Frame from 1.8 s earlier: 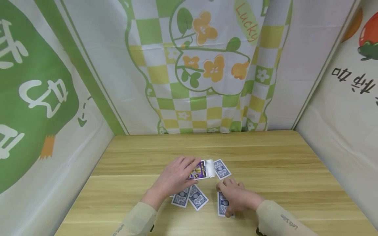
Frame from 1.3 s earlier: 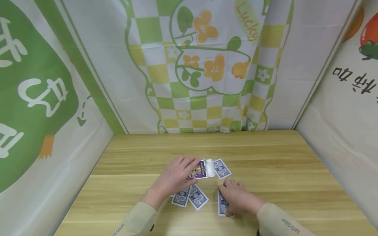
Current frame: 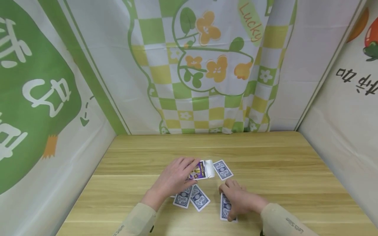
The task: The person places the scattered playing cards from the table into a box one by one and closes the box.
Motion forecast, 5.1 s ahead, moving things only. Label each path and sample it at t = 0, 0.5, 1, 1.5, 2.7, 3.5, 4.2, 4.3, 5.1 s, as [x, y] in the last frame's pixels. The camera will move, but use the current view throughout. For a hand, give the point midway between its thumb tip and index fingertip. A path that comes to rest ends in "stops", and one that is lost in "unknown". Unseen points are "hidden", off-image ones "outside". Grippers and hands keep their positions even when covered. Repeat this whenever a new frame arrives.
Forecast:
purple card box: [197, 170] [197, 171] [197, 171] [197, 171] [197, 172] [201, 176] stops
blue-backed playing card: [227, 207] [230, 205] [231, 201] [232, 197] [231, 180] [227, 174] [226, 172] [226, 172] [223, 174]
left hand: [193, 169] [193, 169] [192, 170] [193, 169] [194, 170] [198, 173] stops
right hand: [219, 205] [220, 196] [225, 188] [230, 187] [233, 171] [230, 168] [229, 166] [229, 165] [227, 170]

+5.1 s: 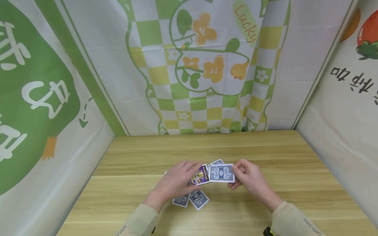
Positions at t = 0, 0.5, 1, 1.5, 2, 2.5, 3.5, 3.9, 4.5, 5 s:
blue-backed playing card: [221, 173] [221, 175] [221, 173] [220, 177] [216, 179] [215, 179] [215, 179] [215, 180] hidden hidden
right hand: [225, 169] [224, 170] [225, 171] [224, 171] [218, 174] [215, 175] [212, 177] [212, 180] [222, 173] [225, 170]

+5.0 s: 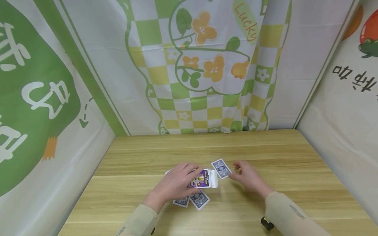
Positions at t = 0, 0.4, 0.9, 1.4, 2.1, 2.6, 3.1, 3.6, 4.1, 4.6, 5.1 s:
blue-backed playing card: [221, 168] [221, 168] [221, 168] [221, 167] [224, 173] [226, 177] [225, 176] [227, 176] [229, 172] stops
right hand: [225, 169] [222, 169] [219, 171] [217, 169] [223, 175] [225, 177] [224, 176] [223, 174] [225, 169] [228, 166] [231, 165]

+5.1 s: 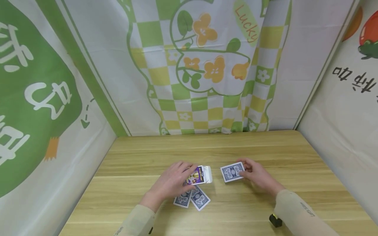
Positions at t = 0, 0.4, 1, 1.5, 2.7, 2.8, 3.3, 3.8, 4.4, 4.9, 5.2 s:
purple card box: [194, 176] [194, 175] [195, 175] [196, 175] [197, 175] [197, 175] [198, 176] [199, 176] [201, 175] [201, 172] [205, 169]
blue-backed playing card: [233, 172] [234, 171] [232, 168] [224, 168] [219, 175] [219, 175] [219, 177] [214, 176] [212, 173] hidden hidden
left hand: [191, 174] [192, 174] [192, 173] [193, 173] [194, 174] [194, 174] [195, 175] [196, 175] [197, 174] [198, 170] [201, 167]
right hand: [232, 166] [232, 165] [232, 161] [226, 165] [220, 172] [220, 172] [219, 173] [216, 174] [211, 176] [215, 174] [212, 174]

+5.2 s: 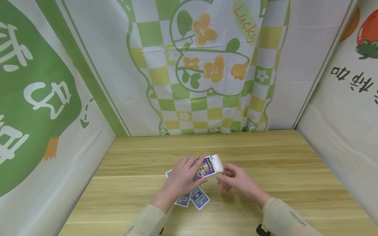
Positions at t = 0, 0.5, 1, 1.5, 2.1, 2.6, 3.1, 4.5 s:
purple card box: [204, 168] [209, 166] [213, 165] [215, 174] [217, 168] [217, 165] [218, 164] [227, 169]
left hand: [201, 167] [205, 164] [207, 165] [205, 162] [204, 165] [203, 166] [205, 166] [180, 191]
right hand: [212, 174] [210, 169] [212, 165] [215, 167] [213, 161] [211, 165] [211, 165] [221, 171]

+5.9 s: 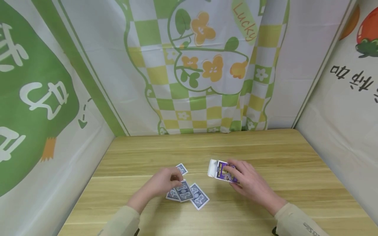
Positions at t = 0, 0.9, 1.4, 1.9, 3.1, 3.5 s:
blue-backed playing card: [184, 190] [198, 165] [202, 169] [202, 171] [209, 171] [210, 172]
left hand: [177, 182] [184, 164] [188, 167] [189, 169] [199, 173] [200, 175]

